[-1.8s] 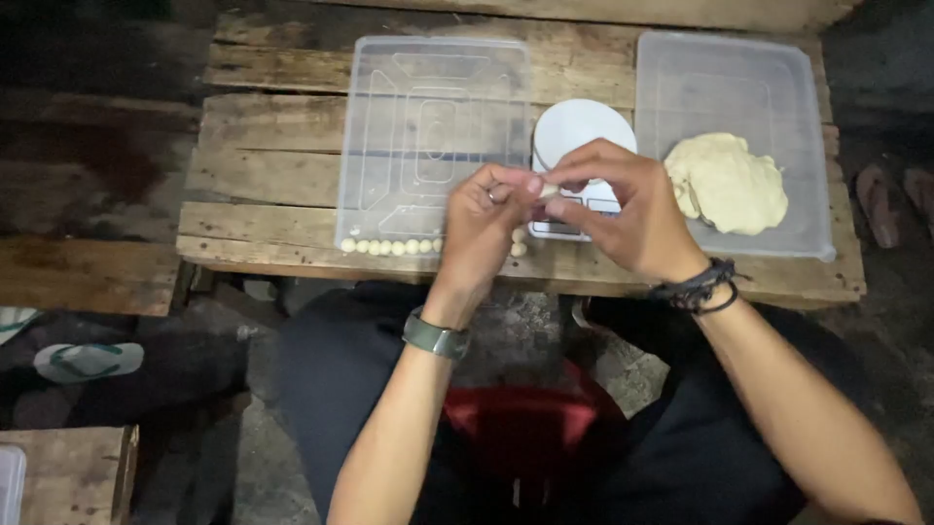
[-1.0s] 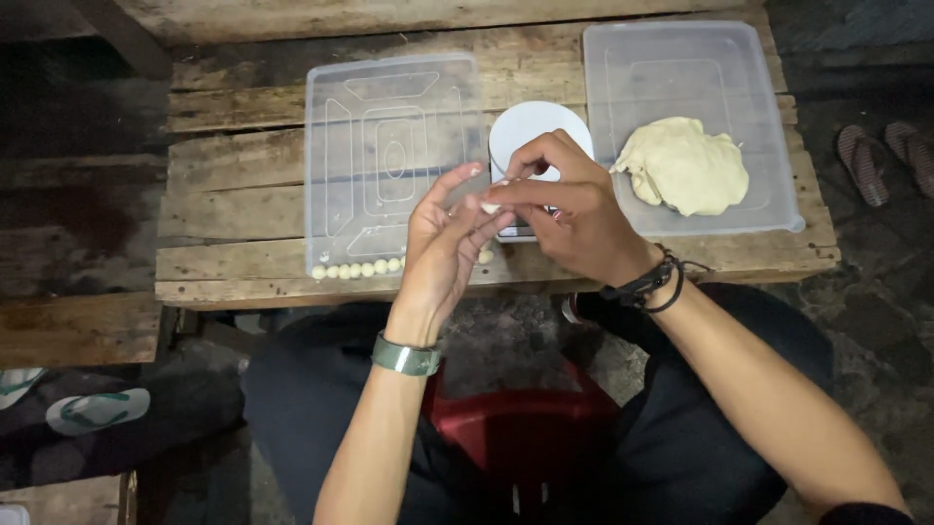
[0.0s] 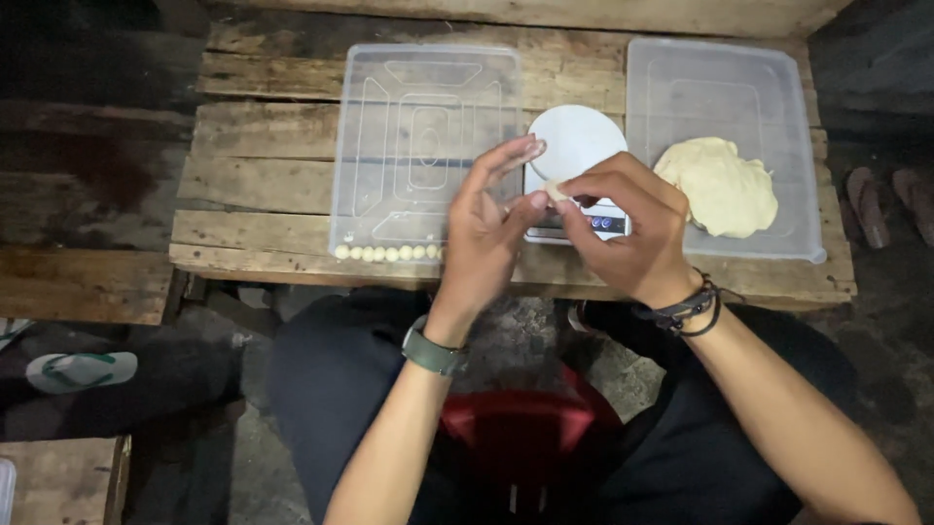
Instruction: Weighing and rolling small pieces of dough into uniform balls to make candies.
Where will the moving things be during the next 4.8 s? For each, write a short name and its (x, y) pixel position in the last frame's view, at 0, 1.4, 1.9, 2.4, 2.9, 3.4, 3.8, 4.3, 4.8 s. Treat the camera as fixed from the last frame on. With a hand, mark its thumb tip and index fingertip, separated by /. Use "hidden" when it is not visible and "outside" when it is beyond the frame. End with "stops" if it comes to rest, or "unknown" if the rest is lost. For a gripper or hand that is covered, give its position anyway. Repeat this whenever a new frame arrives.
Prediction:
small dough ball: (556, 191) (600, 149) (639, 135) (669, 129) (658, 134) (652, 137) (651, 137) stops
left hand: (550, 193)/(528, 134) (552, 203)/(550, 196) (561, 212)/(555, 227) (539, 328)/(545, 328) (544, 327)/(533, 339) (545, 325)/(547, 338) (560, 339)/(556, 349) (546, 330)/(539, 338) (549, 313)/(556, 325)
right hand: (557, 195)/(562, 188) (590, 150)/(615, 116) (630, 134)/(642, 120) (660, 127)/(670, 118) (650, 132)/(659, 121) (645, 134)/(652, 126) (642, 133)/(649, 125) stops

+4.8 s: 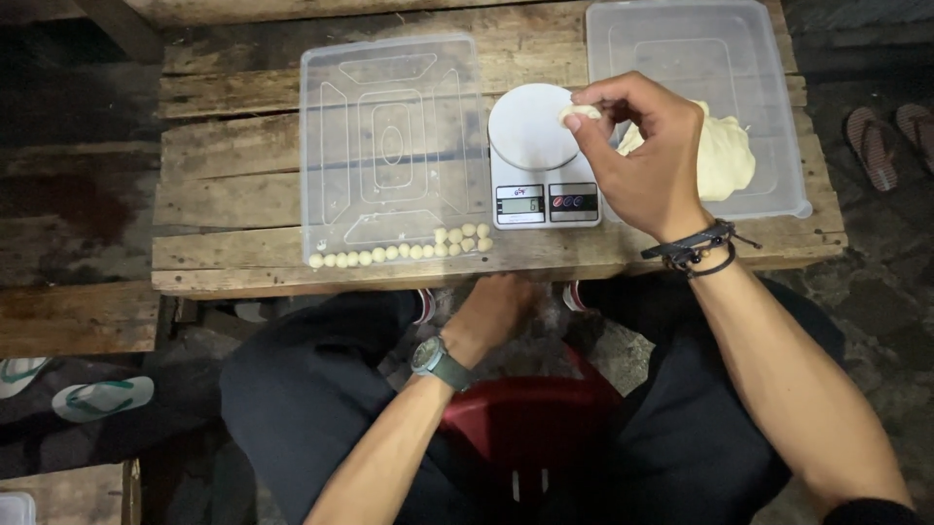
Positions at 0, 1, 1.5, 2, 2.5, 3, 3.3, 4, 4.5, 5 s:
left hand: (527, 299)/(535, 310) (518, 298)/(541, 293) (538, 294)/(549, 269) (527, 296)/(553, 279) (538, 297)/(547, 295) (549, 343)/(541, 318) (531, 294)/(530, 310) (536, 299)/(541, 300) (521, 285)/(530, 298) (533, 294)/(548, 283)

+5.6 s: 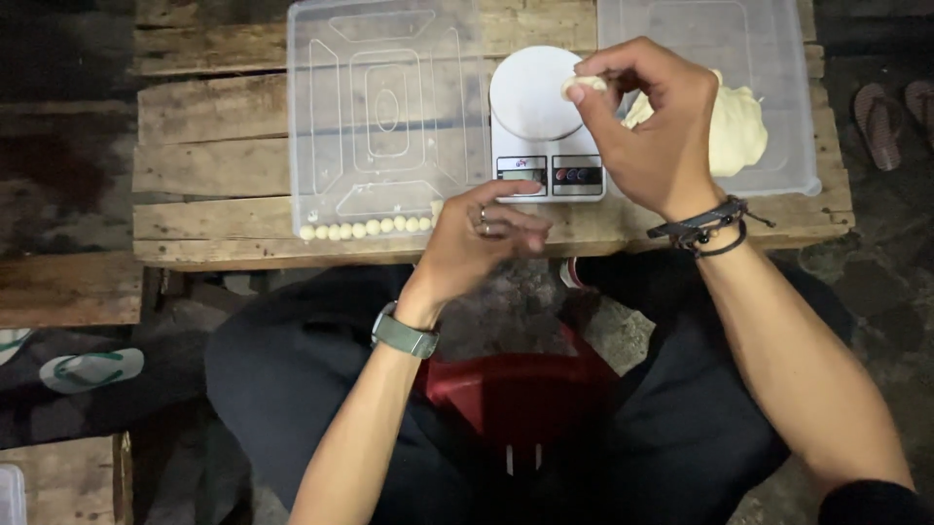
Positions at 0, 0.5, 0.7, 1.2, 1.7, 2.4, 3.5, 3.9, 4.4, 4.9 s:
small dough ball: (584, 86) (556, 119) (509, 165) (484, 177) (413, 189) (427, 207) hidden hidden hidden hidden
small dough ball: hidden hidden hidden hidden hidden hidden hidden hidden (700, 36) (533, 90)
left hand: (537, 241)/(542, 189) (541, 243)/(537, 198) (487, 172)/(503, 158) (493, 175)/(489, 152) (417, 204)/(422, 175) (423, 212)/(427, 191) (495, 223)/(504, 215) (497, 227)/(507, 218) (489, 224)/(494, 215) (476, 226)/(484, 216)
right hand: (576, 81)/(582, 76) (543, 122)/(547, 112) (510, 171)/(502, 126) (472, 189)/(474, 165) (673, 69)/(655, 73) (670, 120)/(673, 118) (653, 102)/(660, 93) (648, 108)/(660, 77) (669, 32)/(680, 48) (551, 102)/(538, 84)

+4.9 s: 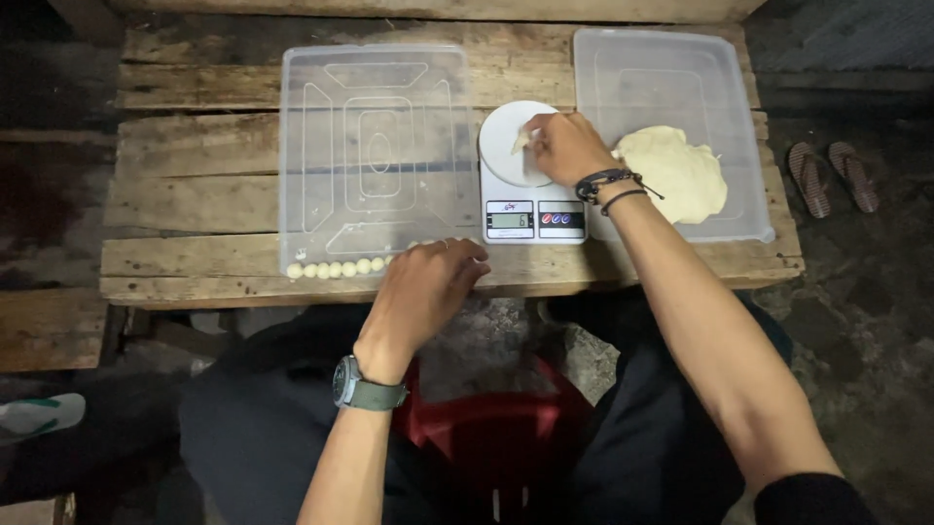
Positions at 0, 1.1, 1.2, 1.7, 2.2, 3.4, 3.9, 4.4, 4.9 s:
small dough ball: (521, 140) (476, 214) (477, 216) (478, 227) (471, 214) (464, 213) (482, 206) (472, 219) (475, 213)
left hand: (476, 268)/(483, 258) (463, 210)/(486, 213) (474, 216)/(488, 217) (475, 219)/(476, 222) (462, 222)/(468, 204) (462, 216)/(454, 194) (469, 215)/(452, 185) (468, 220)/(467, 216) (479, 222)/(475, 209)
right hand: (538, 151)/(525, 135) (476, 217)/(463, 193) (477, 230)/(466, 205) (483, 227)/(473, 216) (489, 215)/(469, 203) (477, 219)/(460, 209) (486, 208)/(481, 184) (488, 222)/(480, 205) (483, 215)/(478, 204)

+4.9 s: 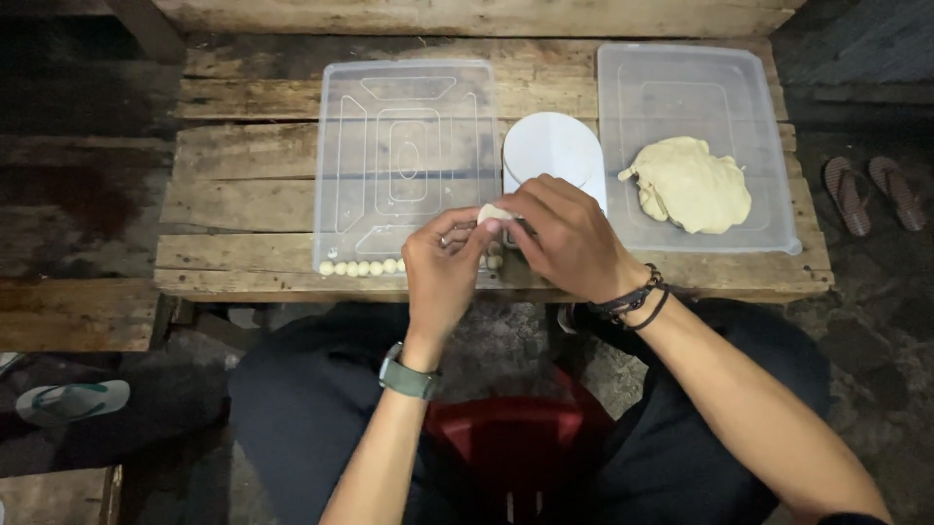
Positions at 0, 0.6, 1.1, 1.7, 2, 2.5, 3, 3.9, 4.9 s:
left hand: (497, 223)/(494, 212) (498, 230)/(492, 217) (501, 224)/(501, 209) (495, 228)/(484, 219) (506, 239)/(485, 213) (499, 239)/(497, 221) (496, 229)/(496, 220) (475, 218)/(496, 202) (482, 222)/(485, 211)

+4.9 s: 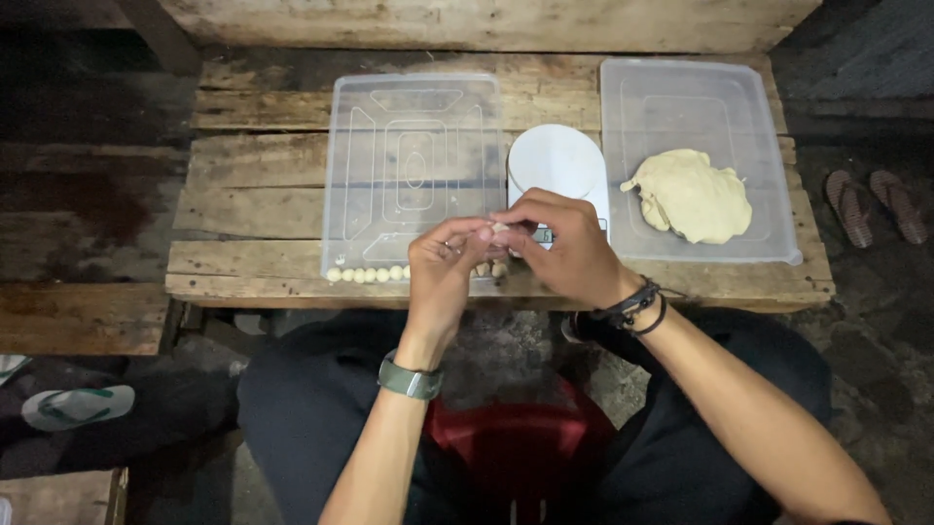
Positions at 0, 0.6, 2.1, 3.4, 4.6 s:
small dough ball: (498, 229) (501, 229) (470, 225) (428, 254) (426, 257)
left hand: (487, 229)/(491, 218) (487, 233)/(488, 215) (464, 221)/(468, 209) (423, 264)/(430, 249) (401, 206)/(407, 213)
right hand: (493, 232)/(492, 223) (510, 218)/(501, 225) (495, 231)/(493, 187) (670, 196)/(665, 196) (665, 183)/(660, 181)

